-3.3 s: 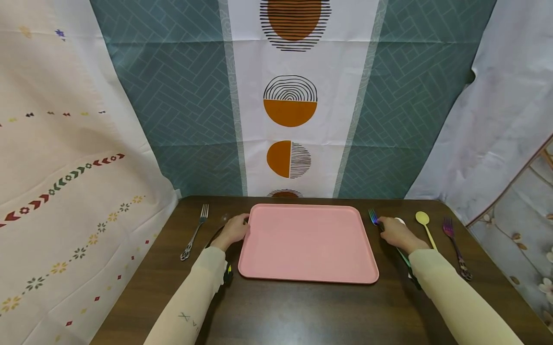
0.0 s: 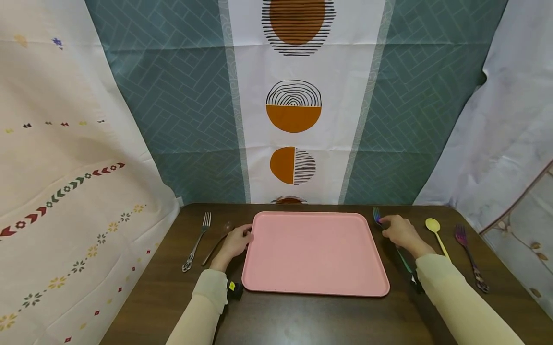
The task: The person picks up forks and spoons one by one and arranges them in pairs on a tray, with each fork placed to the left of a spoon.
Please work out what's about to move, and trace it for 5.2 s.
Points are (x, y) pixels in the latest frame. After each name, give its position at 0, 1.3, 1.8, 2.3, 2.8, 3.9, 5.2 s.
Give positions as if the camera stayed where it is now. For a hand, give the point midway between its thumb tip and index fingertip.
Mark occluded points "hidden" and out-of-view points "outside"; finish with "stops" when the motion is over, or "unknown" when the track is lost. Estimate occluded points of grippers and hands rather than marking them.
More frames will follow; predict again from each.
iridescent rainbow fork with a plain green handle: (392, 241) (377, 234) (369, 235) (355, 235) (346, 235) (321, 237) (296, 242)
right hand: (381, 227) (365, 219) (356, 220) (344, 221) (336, 223) (312, 226) (286, 231)

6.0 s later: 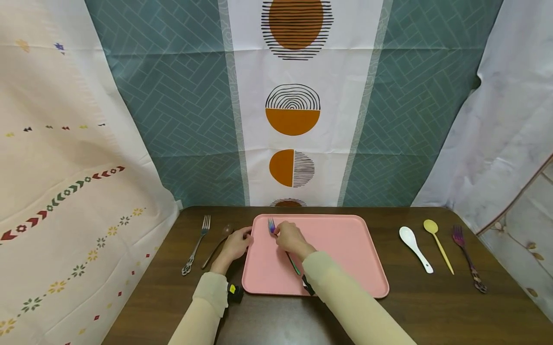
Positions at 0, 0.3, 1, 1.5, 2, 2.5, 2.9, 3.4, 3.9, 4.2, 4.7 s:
iridescent rainbow fork with a plain green handle: (283, 247) (279, 249) (271, 252) (265, 253) stops
right hand: (275, 238) (271, 238) (267, 243) (263, 244) (262, 244) (262, 244) (266, 239) (280, 229) (309, 224) (328, 221) (347, 218)

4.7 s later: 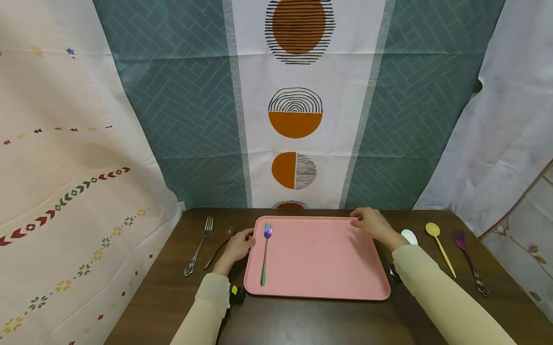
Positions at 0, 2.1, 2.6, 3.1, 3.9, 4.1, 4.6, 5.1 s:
white ceramic soup spoon: (414, 242) (414, 242) (418, 252) (418, 252) (416, 247) (413, 245) (404, 241) (386, 236)
right hand: (349, 220) (414, 248) (414, 251) (415, 250) (413, 246) (409, 244) (401, 239) (382, 236)

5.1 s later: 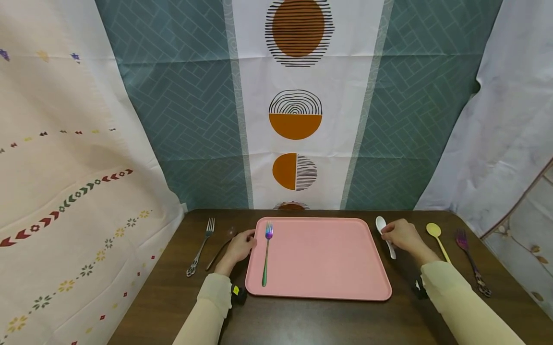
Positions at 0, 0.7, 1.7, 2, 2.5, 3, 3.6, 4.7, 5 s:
white ceramic soup spoon: (385, 236) (358, 235) (334, 239) (326, 240) (310, 243) (297, 247) (285, 252) (277, 259) (277, 260)
right hand: (383, 236) (353, 234) (329, 239) (320, 241) (306, 245) (292, 248) (281, 253) (275, 257) (274, 258)

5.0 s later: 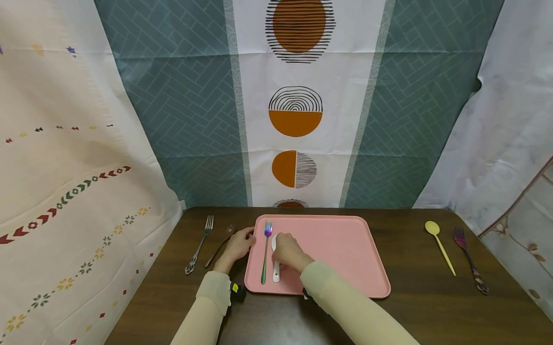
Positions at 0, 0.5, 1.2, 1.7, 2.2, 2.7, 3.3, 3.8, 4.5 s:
right hand: (274, 256) (273, 257) (274, 255) (281, 248) (290, 244) (304, 236) (327, 226) (342, 225) (370, 226)

